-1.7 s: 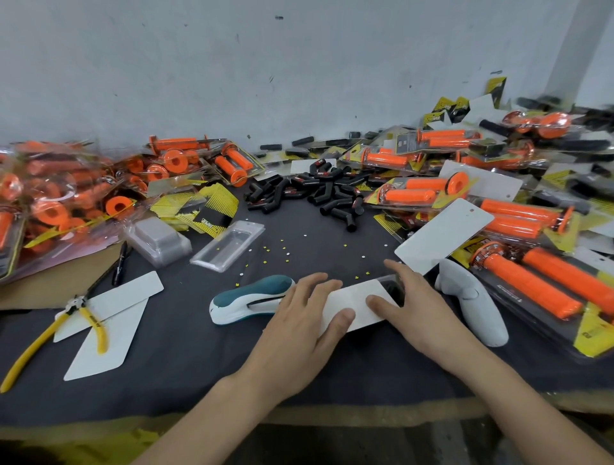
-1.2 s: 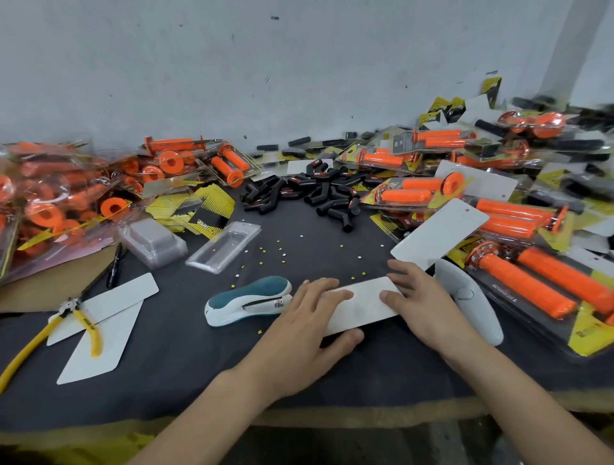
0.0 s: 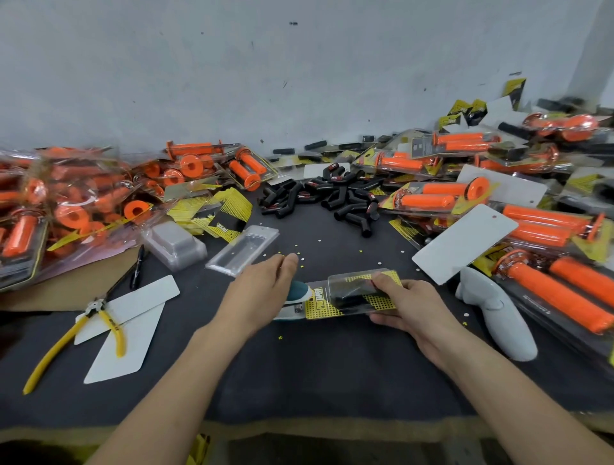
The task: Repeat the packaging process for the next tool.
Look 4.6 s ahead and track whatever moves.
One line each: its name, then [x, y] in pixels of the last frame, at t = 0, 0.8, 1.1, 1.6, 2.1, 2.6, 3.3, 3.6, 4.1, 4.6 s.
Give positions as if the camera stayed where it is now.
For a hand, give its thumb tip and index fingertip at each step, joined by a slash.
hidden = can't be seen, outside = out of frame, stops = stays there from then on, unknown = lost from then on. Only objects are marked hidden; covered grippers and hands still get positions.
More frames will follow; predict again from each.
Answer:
blister package with yellow card and black part: [351, 294] [334, 298] [335, 301] [338, 302] [325, 311] [322, 308] [338, 307] [338, 307] [340, 306] [362, 255]
teal and white hole punch: [278, 303] [275, 305] [275, 307] [270, 309] [269, 309] [272, 308] [271, 313] [271, 311] stops
left hand: [292, 254]/[291, 278] [296, 245]/[299, 280] [292, 254]/[297, 281] [285, 276]/[291, 277] [295, 289]/[289, 275] [286, 278]/[291, 285] [296, 292]/[286, 271] [299, 293]/[289, 275] [294, 228]/[300, 267] [340, 241]/[339, 256]
right hand: [373, 274]/[366, 290] [354, 278]/[346, 292] [353, 281]/[347, 295] [359, 264]/[382, 282] [261, 249]/[256, 268] [314, 256]/[320, 275] [257, 264]/[257, 286] [259, 261]/[250, 277] [331, 286]/[333, 280] [364, 236]/[370, 232]

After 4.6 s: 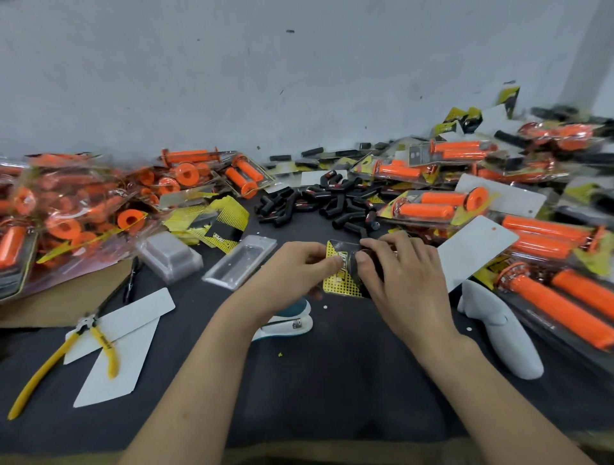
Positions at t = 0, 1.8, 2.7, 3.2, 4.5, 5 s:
clear plastic blister tray: [240, 262] hidden [246, 257] [234, 253] [362, 298] [366, 302]
left hand: [341, 256]/[340, 271] [338, 195]/[345, 197] [237, 255]/[225, 254] [210, 257]/[210, 261] [341, 232]/[359, 215] [349, 214]/[359, 223]
right hand: [366, 251]/[370, 245] [329, 233]/[321, 256] [288, 255]/[281, 261] [286, 258]/[279, 263] [351, 288]/[348, 277] [376, 230]/[373, 233]

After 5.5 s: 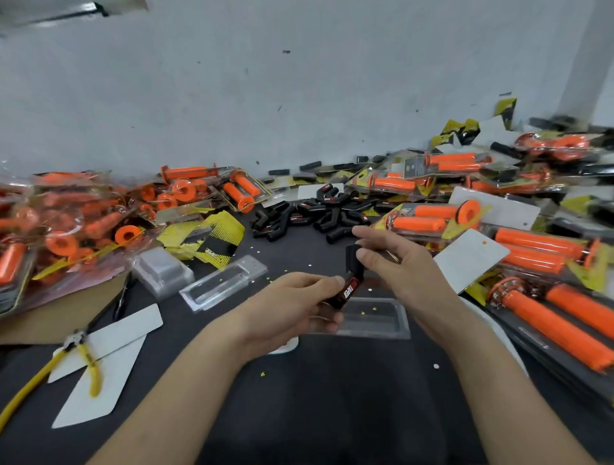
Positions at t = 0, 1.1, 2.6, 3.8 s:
black angled spark plug cap: [351, 278] [351, 322] stops
yellow and black card with white back: hidden hidden [305, 256] [311, 301]
left hand: [345, 280]/[355, 297] [340, 283]/[336, 279] [285, 270]/[287, 275] [292, 341]/[287, 312]
right hand: [360, 248]/[353, 227] [371, 275]/[361, 264] [323, 249]/[319, 244] [315, 283]/[316, 285]

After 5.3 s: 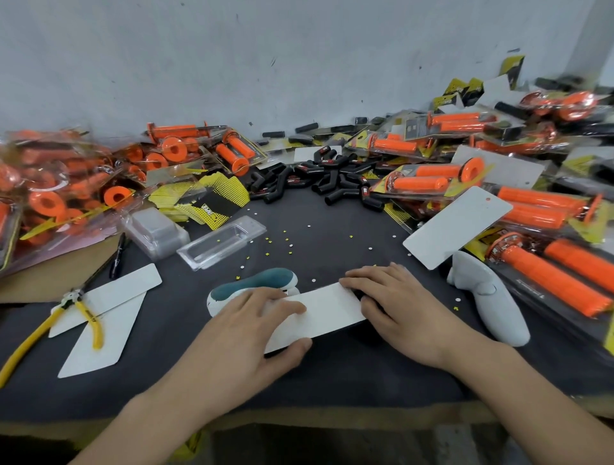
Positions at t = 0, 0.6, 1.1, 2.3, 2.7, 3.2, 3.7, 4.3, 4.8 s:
clear plastic blister tray: [363, 305] [351, 304] [352, 305] [357, 301] [359, 301] [350, 266] [328, 285] [320, 284] [322, 284]
black angled spark plug cap: hidden [357, 302] [355, 303] hidden hidden [356, 272] [329, 282] [324, 283] [324, 284]
yellow and black card with white back: [315, 314] [277, 320] [300, 317] [352, 303] [357, 301] [348, 265] [326, 290] [318, 290] [320, 291]
left hand: [305, 346]/[306, 309] [263, 354]/[273, 325] [290, 347]/[294, 314] [356, 335]/[345, 281] [316, 327]/[319, 319] [286, 258]/[295, 262] [280, 234]/[282, 261] [264, 256]/[276, 263] [271, 267]/[275, 271]
right hand: [363, 291]/[337, 275] [362, 294]/[336, 276] [361, 294]/[336, 276] [366, 288]/[368, 243] [374, 285]/[369, 250] [380, 231]/[371, 249] [345, 253]/[344, 271] [336, 253]/[345, 266] [336, 254]/[351, 268]

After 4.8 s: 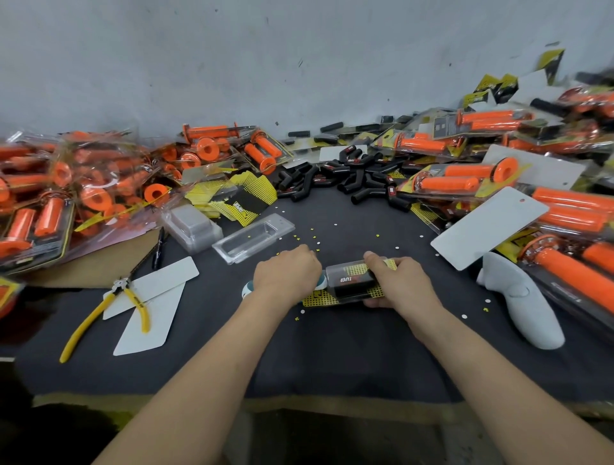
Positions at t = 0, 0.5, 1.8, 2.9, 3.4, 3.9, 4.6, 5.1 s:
clear plastic blister tray: [349, 280] [345, 292] [372, 258] [499, 207] hidden hidden hidden hidden
black angled spark plug cap: [352, 280] hidden [374, 257] hidden hidden hidden hidden hidden
yellow and black card with white back: [347, 287] [336, 297] [366, 260] [497, 203] hidden hidden hidden hidden
left hand: [300, 262]/[304, 266] [309, 266]/[306, 254] [314, 221]/[317, 243] [453, 215]/[467, 204] unknown
right hand: [365, 251]/[378, 266] [270, 228]/[273, 235] [362, 264]/[363, 229] [578, 165]/[563, 156] unknown

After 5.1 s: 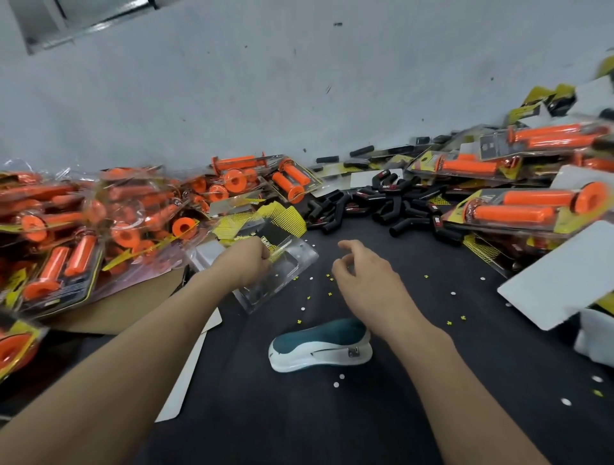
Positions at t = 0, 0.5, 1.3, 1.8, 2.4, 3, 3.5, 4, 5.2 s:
clear plastic blister tray: [276, 272] [282, 226] [423, 322] [428, 315] [443, 323] [443, 323] [443, 323] [438, 313] [415, 312]
black angled spark plug cap: hidden hidden hidden [333, 207] [418, 259] [426, 244] [420, 292] [429, 307] [424, 313]
left hand: [258, 264]/[256, 267] [270, 224]/[265, 234] [372, 219]/[372, 236] [332, 229]/[319, 218] [392, 246]/[413, 265] [409, 235]/[421, 248] [400, 285]/[404, 274] [407, 293]/[405, 290] [264, 236]/[253, 242]
right hand: [339, 257]/[337, 241] [354, 249]/[351, 235] [460, 286]/[448, 282] [471, 279]/[482, 304] [426, 253]/[414, 237] [417, 258]/[421, 233] [461, 261]/[451, 237] [465, 307]/[456, 303] [464, 263]/[463, 273]

